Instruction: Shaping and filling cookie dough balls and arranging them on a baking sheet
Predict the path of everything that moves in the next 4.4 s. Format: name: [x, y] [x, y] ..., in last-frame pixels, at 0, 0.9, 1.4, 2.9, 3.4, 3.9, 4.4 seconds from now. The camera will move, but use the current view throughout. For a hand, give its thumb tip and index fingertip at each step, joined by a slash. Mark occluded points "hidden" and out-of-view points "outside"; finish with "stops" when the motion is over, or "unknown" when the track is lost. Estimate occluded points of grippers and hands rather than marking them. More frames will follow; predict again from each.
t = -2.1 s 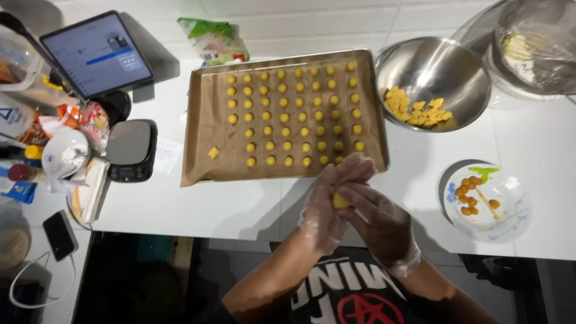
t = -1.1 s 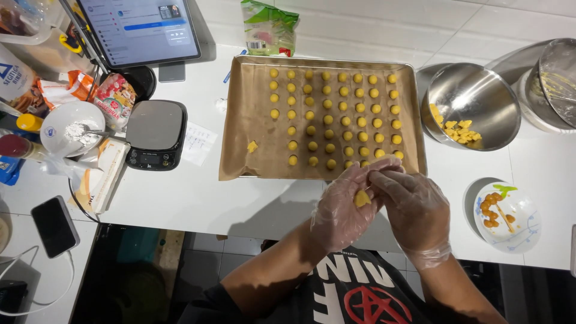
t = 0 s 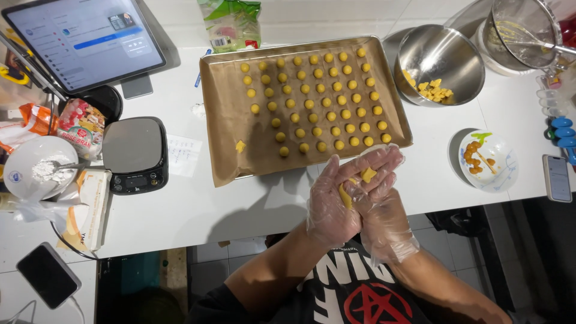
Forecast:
large yellow dough piece: [346, 196] [436, 189] [501, 189] [460, 192] [482, 196] [480, 194] [485, 198]
small yellow dough piece: [368, 175] [453, 170] hidden [559, 164] [522, 172] [493, 175] [501, 179]
left hand: [334, 153]/[383, 146] [416, 149]/[457, 142] [480, 153]/[523, 150] [448, 165]/[473, 160] [459, 165]/[504, 163] [470, 164]/[491, 164] [469, 167]/[502, 170]
right hand: [349, 179]/[345, 173] [472, 172]/[505, 143] [541, 172]/[534, 159] [564, 163]/[559, 159] [525, 176]/[522, 167] [570, 161]/outside [547, 189]/[551, 164]

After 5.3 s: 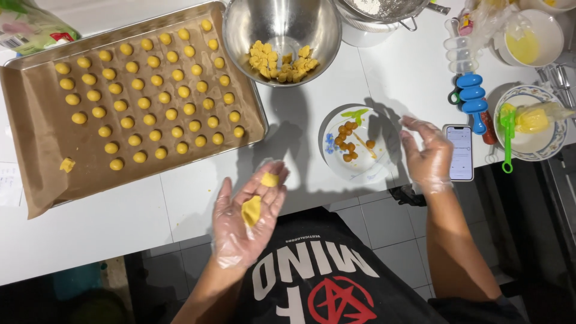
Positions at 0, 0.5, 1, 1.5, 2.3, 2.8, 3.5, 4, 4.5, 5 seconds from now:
large yellow dough piece: [251, 211] [208, 225] [206, 226] [205, 229] [203, 228] [201, 230] [209, 224] [269, 186] [271, 190] [266, 187]
small yellow dough piece: [269, 180] [221, 191] [217, 194] [215, 197] [213, 197] [211, 198] [220, 194] [285, 151] [288, 154] [281, 150]
small wooden stick: [364, 145] hidden hidden hidden [357, 135] hidden hidden hidden hidden hidden
left hand: [223, 179]/[268, 164] [179, 200]/[218, 178] [176, 202]/[213, 181] [173, 206]/[211, 183] [171, 205]/[210, 182] [170, 206]/[208, 184] [180, 201]/[218, 179] [238, 149]/[283, 130] [239, 151]/[288, 133] [232, 150]/[278, 128]
right hand: [401, 131]/[403, 126] [352, 131]/[345, 121] [339, 133]/[342, 127] [342, 129]/[341, 123] [363, 141]/[365, 141] [368, 143]/[366, 144] [351, 142]/[346, 146] [298, 185]/[293, 181] [304, 186]/[283, 182] [348, 195]/[303, 175]

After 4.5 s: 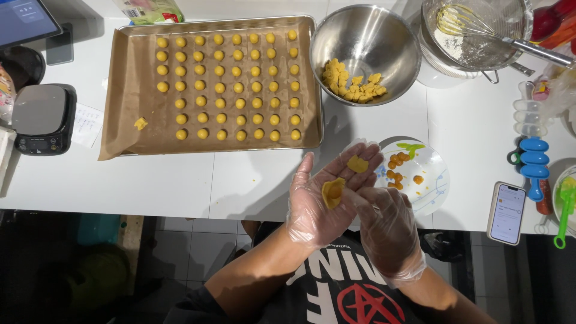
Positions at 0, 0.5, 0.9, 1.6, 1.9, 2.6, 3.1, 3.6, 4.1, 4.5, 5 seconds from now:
large yellow dough piece: [332, 193] [328, 189] [331, 203] [260, 185] [206, 176] [135, 175] [112, 181] [97, 194] [105, 192] [104, 192] [109, 190]
small yellow dough piece: [357, 165] [353, 159] [363, 178] [298, 181] [218, 172] [141, 173] [113, 176] [107, 182] [99, 188] [93, 187] [111, 189]
orange-brown filling ball: [335, 191] [330, 187] [333, 203] [260, 188] [207, 175] [134, 176] [117, 181] hidden hidden hidden hidden
left hand: [313, 150]/[363, 145] [307, 148]/[356, 138] [313, 158]/[365, 158] [242, 142]/[284, 137] [183, 137]/[233, 122] [111, 138]/[171, 123] [99, 140]/[155, 126] [99, 146]/[157, 137] [104, 145]/[157, 140] [111, 145]/[160, 142] [87, 144]/[150, 132]
right hand: [362, 198]/[347, 188] [402, 219]/[367, 187] [383, 187]/[377, 165] [299, 188]/[300, 171] [225, 180]/[218, 161] [147, 187]/[144, 174] [113, 189]/[114, 159] [86, 197]/[88, 171] [103, 201]/[98, 172] [98, 201]/[96, 183] [118, 194]/[121, 169]

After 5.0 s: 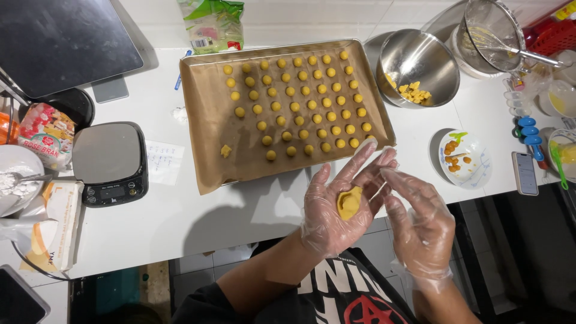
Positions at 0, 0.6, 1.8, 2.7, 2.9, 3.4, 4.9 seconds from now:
large yellow dough piece: [349, 203] [356, 202] [388, 166] [396, 168] [398, 168] [398, 170] [403, 165]
left hand: [329, 163]/[373, 144] [341, 167]/[360, 144] [382, 169]/[371, 162] [398, 163]/[386, 155] [399, 164]/[386, 158] [400, 167]/[393, 155] [401, 169]/[394, 158]
right hand: [389, 199]/[391, 176] [353, 210]/[354, 184] [383, 175]/[377, 154] [404, 168]/[400, 155] [404, 165]/[401, 157] [401, 172]/[399, 158] [399, 176]/[407, 166]

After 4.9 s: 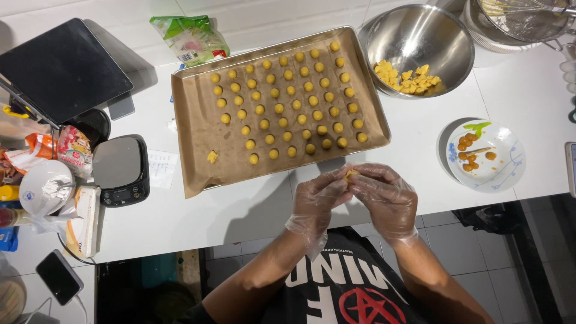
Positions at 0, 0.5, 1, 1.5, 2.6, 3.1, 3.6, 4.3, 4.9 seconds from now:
large yellow dough piece: [351, 176] [349, 178] [347, 179] [365, 167] [328, 185] [325, 188] [316, 194] [295, 200] hidden
left hand: [349, 180]/[348, 166] [348, 190]/[342, 164] [352, 186]/[345, 169] [337, 178]/[333, 159] [327, 143]/[355, 142] [312, 143]/[348, 134] [308, 156]/[344, 138] [304, 178]/[318, 149] [230, 234]/[278, 153]
right hand: [343, 188]/[348, 178] [355, 184]/[357, 164] [350, 184]/[350, 170] [372, 175]/[366, 158] [328, 194]/[325, 169] [330, 196]/[329, 189] [314, 210]/[317, 187] [295, 201]/[292, 197] [251, 255]/[243, 176]

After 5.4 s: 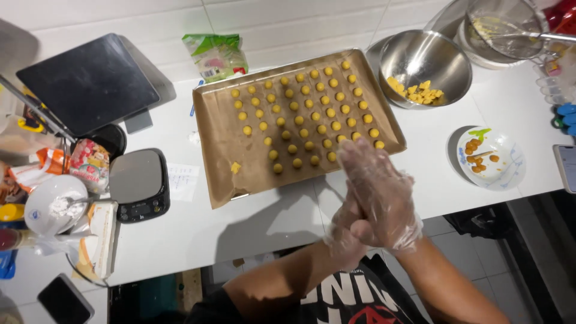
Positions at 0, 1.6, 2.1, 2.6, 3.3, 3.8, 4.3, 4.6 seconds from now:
left hand: [336, 206]/[396, 172] [543, 270]/[545, 197] [439, 191]/[491, 160] [398, 168]/[413, 145] [409, 195]/[446, 157] [440, 153]/[460, 206] [461, 162]/[441, 200] [391, 172]/[427, 162]
right hand: [352, 238]/[340, 160] outside/[497, 243] [441, 225]/[430, 172] outside/[504, 158] [518, 302]/[457, 220] [548, 293]/[457, 197] [464, 297]/[403, 234] [439, 289]/[368, 230]

